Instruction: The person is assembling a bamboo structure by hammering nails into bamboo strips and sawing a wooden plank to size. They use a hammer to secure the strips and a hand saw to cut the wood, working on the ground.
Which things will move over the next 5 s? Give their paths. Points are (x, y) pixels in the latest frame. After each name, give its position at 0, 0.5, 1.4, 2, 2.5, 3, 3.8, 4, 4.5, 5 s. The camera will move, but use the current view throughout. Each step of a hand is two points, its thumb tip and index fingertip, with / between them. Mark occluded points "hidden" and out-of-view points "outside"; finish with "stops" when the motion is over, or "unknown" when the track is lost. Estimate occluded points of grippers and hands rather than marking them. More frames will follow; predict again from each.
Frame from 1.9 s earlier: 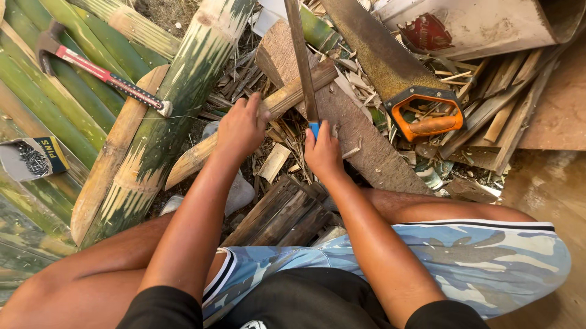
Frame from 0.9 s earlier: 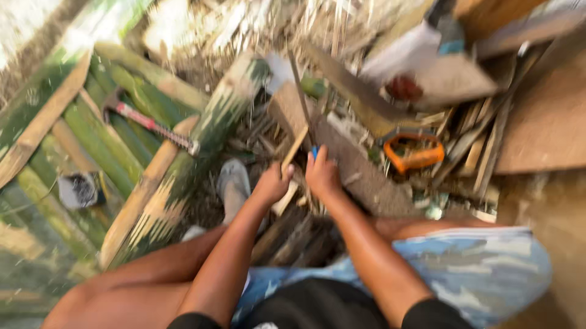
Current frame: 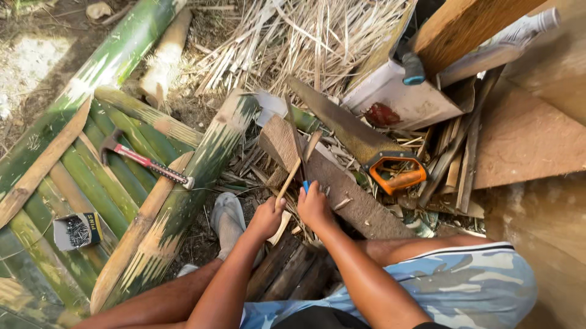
tapered pale bamboo strip: (295, 171) (288, 172) (223, 133) (220, 140) (214, 152) (210, 149) (207, 148) (209, 154) (220, 164) (231, 134)
machete with blue handle: (297, 146) (300, 147) (297, 151) (291, 148) (294, 148) (288, 150) (290, 159) (304, 151) (302, 165) (285, 145)
left hand: (284, 190)/(278, 196) (283, 184)/(282, 190) (255, 151)/(249, 146) (250, 158)/(249, 153) (247, 158)/(243, 156) (245, 157)/(244, 153) (241, 158)/(238, 152) (241, 159)/(239, 156) (222, 171)/(218, 172) (253, 154)/(244, 140)
right hand: (302, 179)/(314, 173) (299, 178)/(309, 178) (309, 192)/(319, 186) (302, 187)/(310, 187) (303, 185)/(313, 186) (299, 190)/(309, 187) (303, 196)/(313, 196) (308, 200)/(317, 198) (310, 203)/(317, 207) (305, 189)/(309, 184)

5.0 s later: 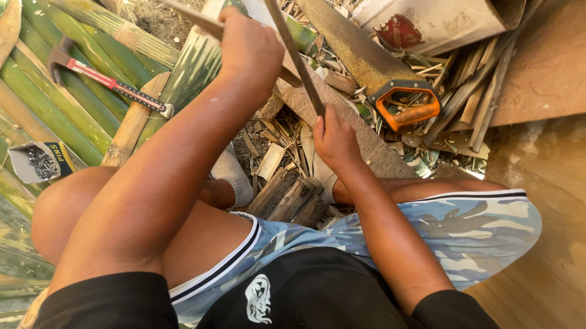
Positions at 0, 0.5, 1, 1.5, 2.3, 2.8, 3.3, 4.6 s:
tapered pale bamboo strip: (229, 38) (237, 31) (246, 31) (237, 31) (222, 26) (222, 37) (217, 41) (230, 108)
machete with blue handle: (299, 62) (311, 59) (315, 60) (301, 74) (301, 80) (305, 74) (323, 69) (338, 93)
left hand: (258, 70)/(246, 50) (262, 67)/(261, 53) (269, 70)/(261, 52) (267, 60)/(261, 51) (259, 58)/(252, 41) (254, 60)/(249, 41) (239, 62)/(235, 51) (239, 108)/(239, 112)
right hand: (320, 121)/(324, 115) (320, 115)/(325, 111) (319, 112)/(324, 113) (316, 115)/(322, 118) (313, 120)/(320, 119) (318, 119)/(324, 117) (328, 131)/(334, 128) (331, 130)/(337, 128)

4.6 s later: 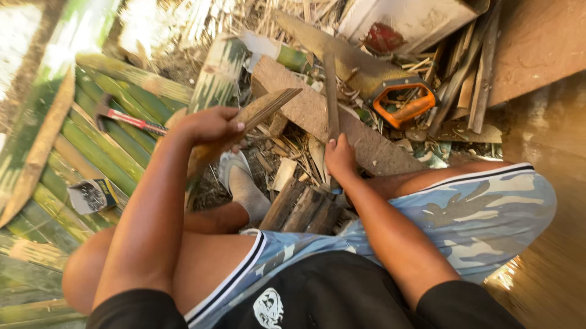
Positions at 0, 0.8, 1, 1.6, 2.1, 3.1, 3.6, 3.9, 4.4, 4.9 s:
tapered pale bamboo strip: (236, 128) (215, 125) (218, 121) (218, 126) (217, 119) (273, 116) (285, 107) (248, 120) (81, 144) (91, 215)
machete with blue handle: (332, 105) (304, 111) (295, 111) (298, 113) (296, 112) (301, 49) (320, 50) (303, 87) (212, 113) (212, 113)
left hand: (244, 127)/(245, 131) (257, 129)/(242, 129) (258, 128)/(243, 127) (259, 128)/(246, 125) (257, 128)/(244, 127) (279, 125)/(271, 125) (287, 121)/(278, 127) (245, 113)/(264, 121) (102, 146)/(77, 127) (93, 229)/(95, 216)
right hand: (331, 139)/(337, 136) (320, 144)/(326, 143) (314, 149)/(319, 145) (313, 144)/(320, 142) (315, 147)/(322, 143) (317, 89)/(326, 88) (324, 92)/(330, 98) (319, 111)/(331, 109) (261, 85)/(271, 90) (153, 186)/(172, 182)

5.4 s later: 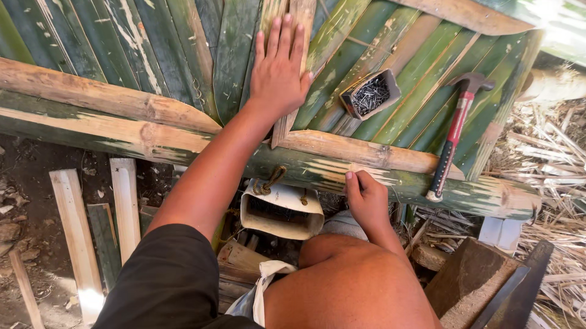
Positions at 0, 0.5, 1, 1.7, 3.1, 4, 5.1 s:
tapered pale bamboo strip: (295, 59) (289, 71) (291, 67) (286, 68) stops
red-handled claw hammer: (455, 131) (455, 131) (455, 131) (452, 126) (360, 170) (341, 69) (352, 51)
small steel nail: hidden hidden hidden hidden (274, 160) outside outside
left hand: (308, 76)/(296, 25) (302, 74)/(292, 32) (298, 73)/(287, 27) (287, 230)/(287, 229) (287, 160)/(282, 164) (290, 4)/outside (291, 2)/outside
right hand: (349, 175)/(350, 188) (345, 176)/(346, 188) (344, 176)/(345, 188) (434, 161)/(449, 156) (359, 202)/(364, 207) (335, 103)/(336, 109) (329, 89)/(323, 96)

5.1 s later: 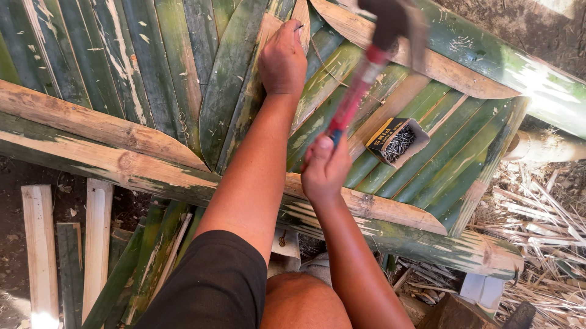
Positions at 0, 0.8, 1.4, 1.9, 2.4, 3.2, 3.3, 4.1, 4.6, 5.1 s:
tapered pale bamboo strip: (291, 80) (286, 66) (287, 71) (287, 83) (289, 79) (293, 74) (294, 78) (285, 85) (287, 92) (292, 90)
red-handled claw hammer: (353, 99) (346, 113) (343, 115) (341, 114) (338, 112) (346, 114) (347, 116) (342, 114) (337, 121) (340, 116)
left hand: (297, 31)/(296, 23) (305, 61)/(292, 27) (305, 63)/(293, 31) (303, 72)/(297, 55) unknown
right hand: (324, 134)/(318, 136) (330, 148)/(320, 160) (328, 145)/(318, 157) (325, 140)/(317, 150) (325, 140)/(317, 150) (325, 144)/(315, 149) (328, 139)/(316, 145) stops

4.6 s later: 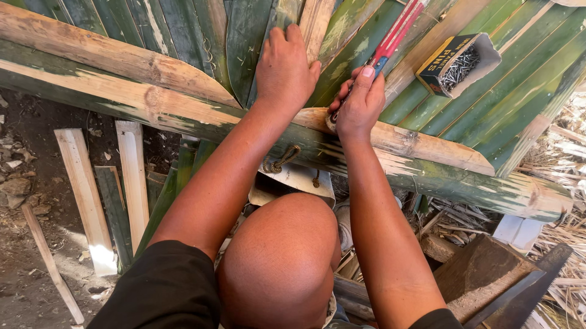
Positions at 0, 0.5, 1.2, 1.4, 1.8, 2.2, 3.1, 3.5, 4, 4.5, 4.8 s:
tapered pale bamboo strip: (316, 20) (319, 15) outside outside outside outside outside outside stops
red-handled claw hammer: (389, 44) (394, 37) (385, 28) (366, 14) (440, 28) (394, 17) (396, 22) (405, 67) outside (357, 5) outside
left hand: (317, 63)/(294, 34) (341, 17)/outside (328, 16)/outside (327, 15)/outside (328, 14)/outside (328, 17)/outside (326, 15)/outside (327, 14)/outside (326, 14)/outside (326, 10)/outside (325, 19)/outside
right hand: (371, 66)/(354, 74) (371, 66)/(354, 74) (355, 68)/(345, 75) (335, 58)/(333, 61) (359, 62)/(349, 67) (350, 61)/(338, 70) (347, 60)/(333, 70) (343, 66)/(336, 68) (331, 53)/(322, 71) (333, 52)/(325, 68) (333, 45)/(333, 67)

